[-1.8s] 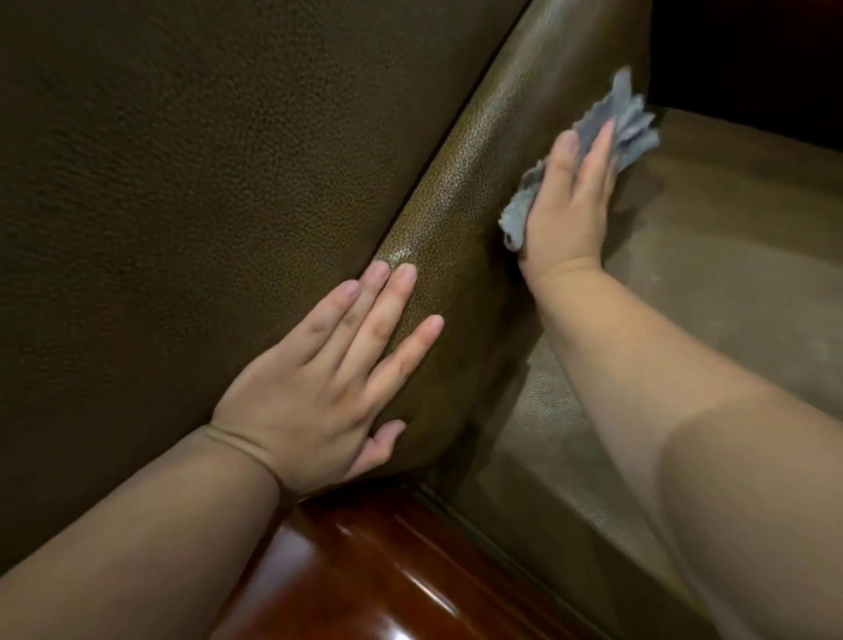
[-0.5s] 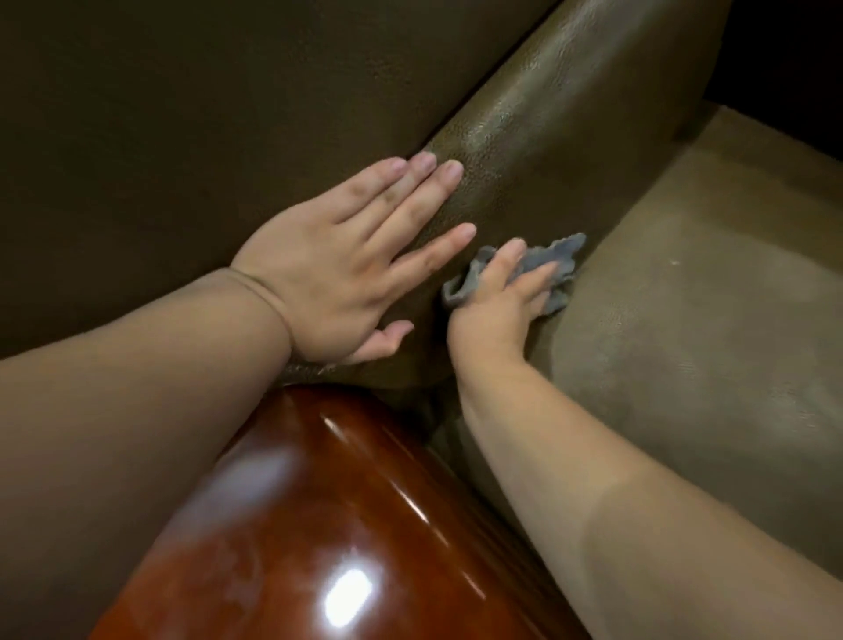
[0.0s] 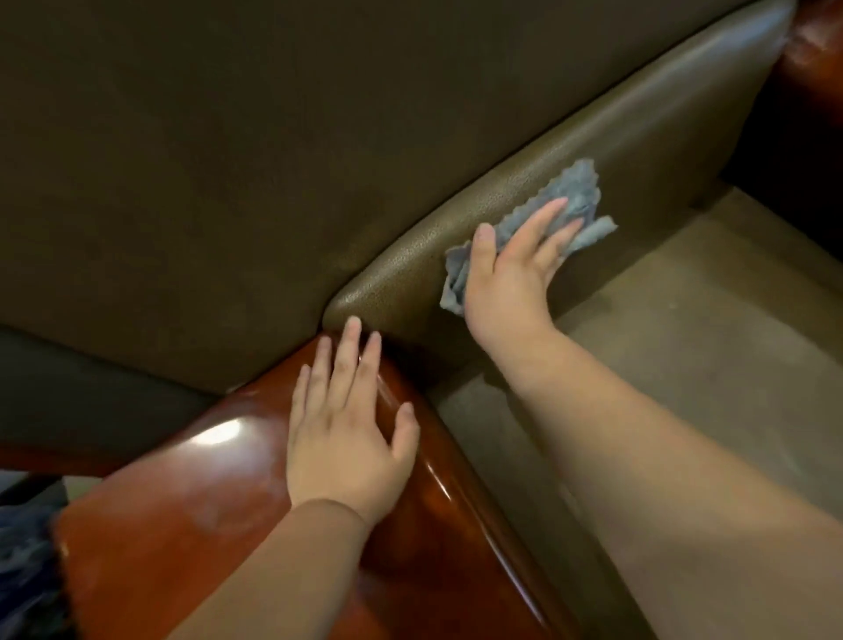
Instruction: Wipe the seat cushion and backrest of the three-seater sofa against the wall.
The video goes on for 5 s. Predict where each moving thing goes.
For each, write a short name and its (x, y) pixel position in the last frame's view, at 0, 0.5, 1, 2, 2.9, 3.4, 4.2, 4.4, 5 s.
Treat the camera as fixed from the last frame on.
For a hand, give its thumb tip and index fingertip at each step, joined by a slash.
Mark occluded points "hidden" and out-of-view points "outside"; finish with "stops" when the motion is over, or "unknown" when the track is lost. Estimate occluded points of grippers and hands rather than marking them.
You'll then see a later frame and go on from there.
gray cleaning cloth: (527, 231) (411, 269) (392, 273) (487, 309) (421, 343) (322, 193) (31, 32) outside outside
left hand: (401, 402)/(373, 329) (384, 399)/(325, 345) (383, 397)/(325, 341) (383, 396)/(321, 340) (382, 396)/(324, 343) (392, 399)/(333, 346) (231, 460)/(231, 399) outside outside
right hand: (500, 223)/(557, 209) (368, 334)/(386, 263) (375, 330)/(369, 279) (492, 297)/(520, 319) (436, 329)/(432, 364) (314, 258)/(269, 154) (80, 120)/outside outside outside

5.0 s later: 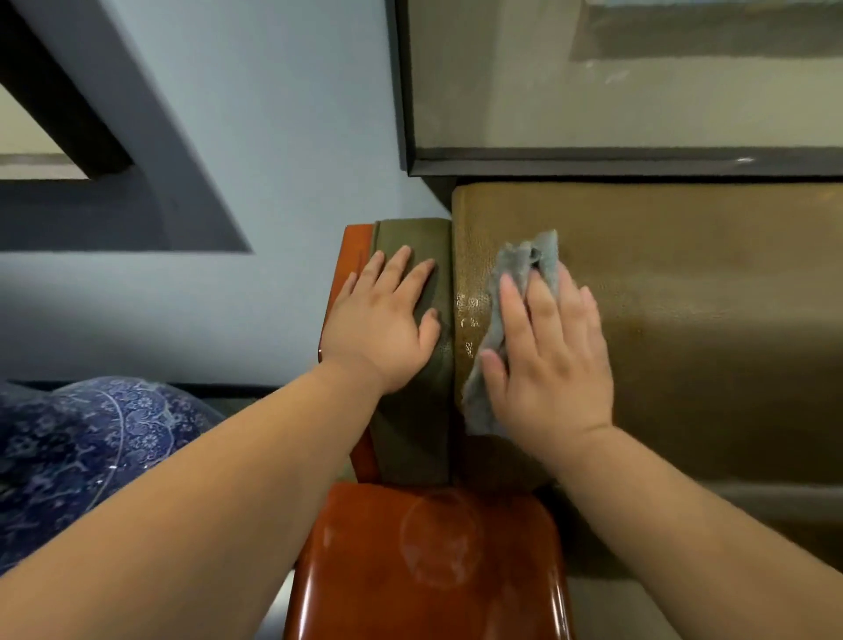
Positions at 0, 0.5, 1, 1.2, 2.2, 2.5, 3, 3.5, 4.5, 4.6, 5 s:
gray cleaning cloth: (507, 323) (498, 348) (485, 303) (501, 315) (487, 279) (522, 293) (542, 281) (623, 286) (661, 281) (653, 284) (659, 280)
left hand: (434, 306)/(427, 258) (433, 307)/(425, 258) (433, 307)/(425, 257) (433, 307)/(425, 257) (434, 308)/(425, 258) (435, 308)/(426, 258) (435, 315)/(421, 264) (429, 300)/(418, 273) (580, 239)/(557, 209) (592, 240)/(564, 207) (571, 217)/(548, 202)
right hand: (493, 337)/(521, 271) (493, 372)/(500, 311) (475, 322)/(494, 254) (487, 336)/(511, 262) (453, 235)/(464, 186) (495, 268)/(509, 213) (517, 234)/(530, 191) (608, 237)/(629, 206) (681, 231)/(668, 187) stops

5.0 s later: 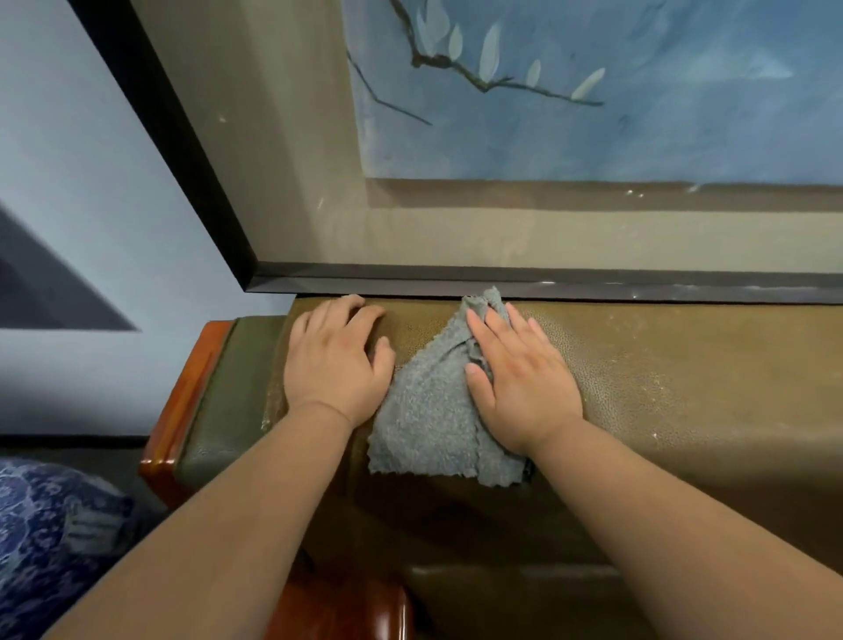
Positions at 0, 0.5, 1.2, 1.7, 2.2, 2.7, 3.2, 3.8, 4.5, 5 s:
gray cleaning cloth: (454, 399) (501, 385) (555, 366) (607, 366) (544, 345) (638, 353) (744, 371) (746, 370) outside outside
left hand: (380, 338)/(374, 316) (381, 333)/(374, 312) (380, 331)/(374, 311) (378, 329)/(363, 293) (383, 329)/(366, 288) (383, 328)/(366, 289) (381, 327)/(370, 291) (657, 339)/(622, 304) (638, 337)/(610, 307) (640, 337)/(608, 307)
right hand: (470, 358)/(474, 309) (577, 331)/(555, 293) (518, 351)/(543, 302) (571, 347)/(620, 302) (492, 352)/(505, 288) (588, 341)/(630, 298) (703, 356)/(740, 317) (709, 369)/(725, 311) outside/(827, 304) outside

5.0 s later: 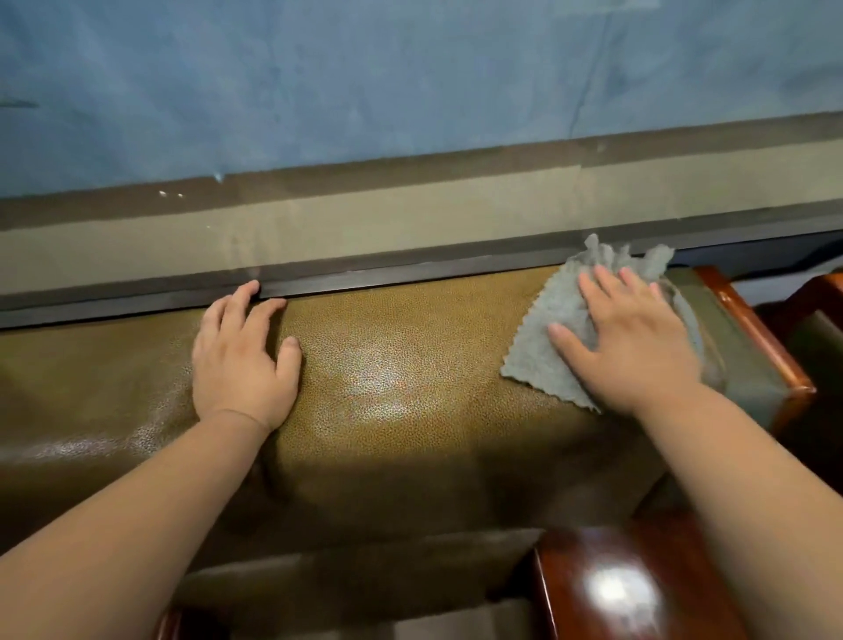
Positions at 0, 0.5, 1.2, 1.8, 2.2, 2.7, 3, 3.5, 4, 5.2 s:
gray cleaning cloth: (599, 327) (627, 348) (539, 338) (653, 330) (674, 378) (635, 389) (523, 462) (585, 483) (601, 512) (603, 520)
left hand: (288, 335)/(277, 304) (288, 337)/(275, 306) (423, 335)/(392, 297) (414, 336)/(383, 301) (411, 336)/(383, 300) (416, 337)/(392, 297) (485, 354)/(472, 299) (579, 405)/(601, 342) (567, 396)/(601, 341) (565, 396)/(598, 341)
right hand: (552, 320)/(589, 276) (584, 349)/(611, 302) (492, 349)/(514, 286) (605, 324)/(617, 280) (615, 369)/(664, 335) (559, 379)/(609, 344) (462, 448)/(538, 427) (556, 451)/(610, 451) (592, 472)/(639, 482) (569, 486)/(646, 491)

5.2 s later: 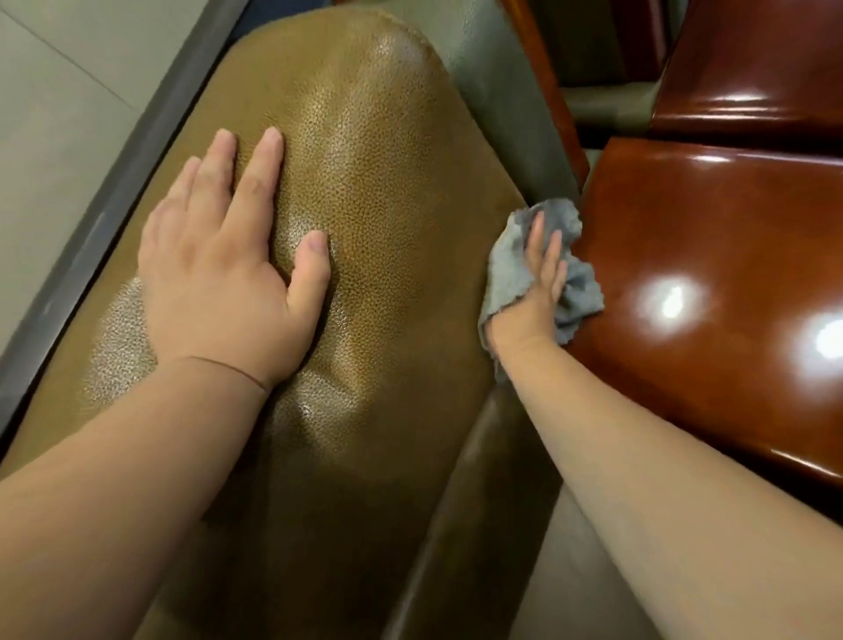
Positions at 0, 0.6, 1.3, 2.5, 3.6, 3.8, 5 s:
gray cleaning cloth: (540, 280) (512, 297) (528, 312) (503, 327) (426, 412) (362, 372) (435, 519)
left hand: (311, 226)/(262, 136) (317, 225)/(265, 132) (313, 225)/(260, 132) (303, 224)/(252, 135) (177, 553)/(94, 452) (159, 574)/(90, 481) (179, 564)/(83, 488)
right hand: (490, 292)/(533, 214) (487, 322)/(506, 240) (499, 310)/(517, 240) (454, 323)/(502, 281) (336, 456)/(403, 354) (256, 409)/(368, 312) (354, 541)/(427, 470)

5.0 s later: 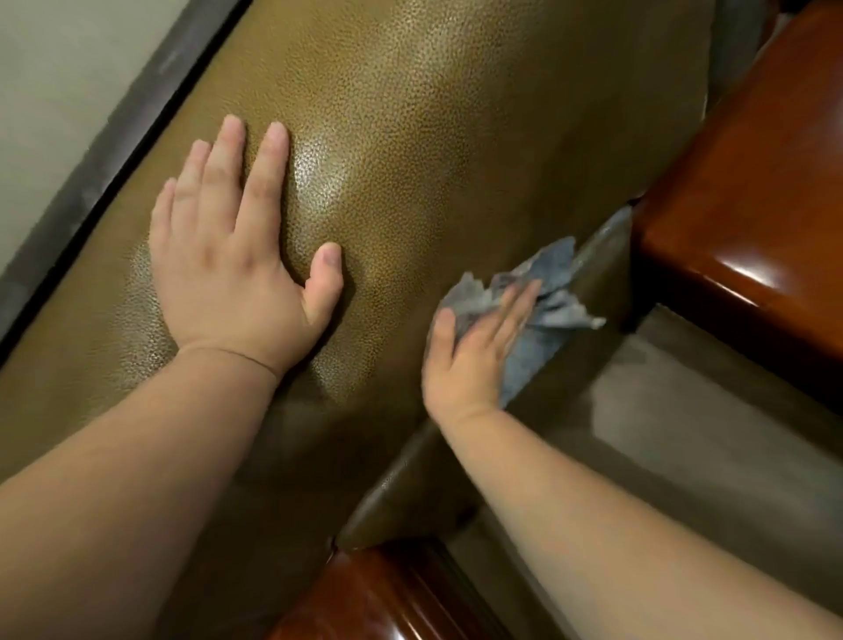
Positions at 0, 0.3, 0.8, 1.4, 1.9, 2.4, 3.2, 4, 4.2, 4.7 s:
gray cleaning cloth: (516, 317) (534, 298) (441, 312) (416, 373) (372, 450) (260, 463) (199, 631) (310, 569) (213, 635) (392, 541)
left hand: (322, 237)/(261, 132) (325, 240)/(263, 132) (319, 233)/(270, 126) (298, 260)/(255, 153) (161, 506)/(128, 436) (147, 509)/(129, 436) (56, 550)/(76, 468) outside outside outside/(99, 597)
right hand: (445, 306)/(512, 283) (468, 273)/(540, 244) (356, 310)/(431, 239) (322, 356)/(413, 285) (276, 444)/(358, 393) (169, 486)/(215, 408) outside/(150, 606) (252, 565)/(326, 515) outside/(231, 577) (352, 556)/(399, 507)

